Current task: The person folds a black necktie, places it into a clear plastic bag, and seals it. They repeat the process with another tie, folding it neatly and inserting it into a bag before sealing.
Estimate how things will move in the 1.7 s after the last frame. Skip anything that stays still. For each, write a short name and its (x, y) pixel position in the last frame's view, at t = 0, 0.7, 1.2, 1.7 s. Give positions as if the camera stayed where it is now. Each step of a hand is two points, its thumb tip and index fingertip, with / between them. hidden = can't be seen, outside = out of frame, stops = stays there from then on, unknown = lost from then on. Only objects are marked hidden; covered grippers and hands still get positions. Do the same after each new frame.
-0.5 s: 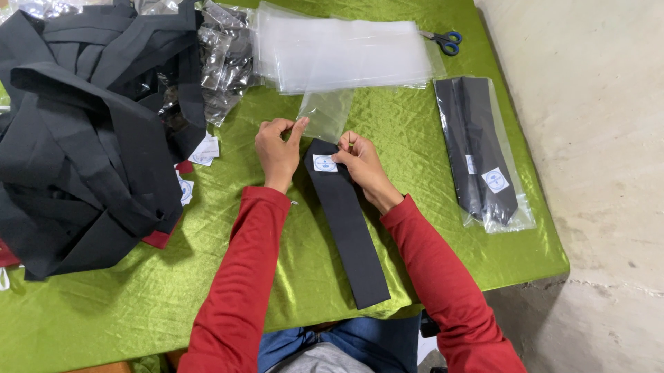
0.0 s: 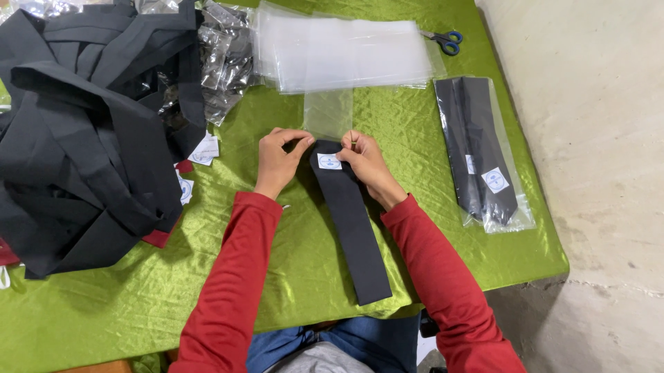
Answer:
folded black necktie with white label: (352, 221) (361, 222) (358, 215) (345, 205)
clear plastic bag: (328, 95) (326, 91) (328, 91) (308, 82)
left hand: (313, 139)/(311, 138) (308, 138)/(300, 118) (311, 139)/(309, 117) (308, 143)/(310, 118)
right hand: (335, 154)/(345, 148) (332, 161)/(343, 155) (340, 151)/(352, 145) (336, 143)/(347, 132)

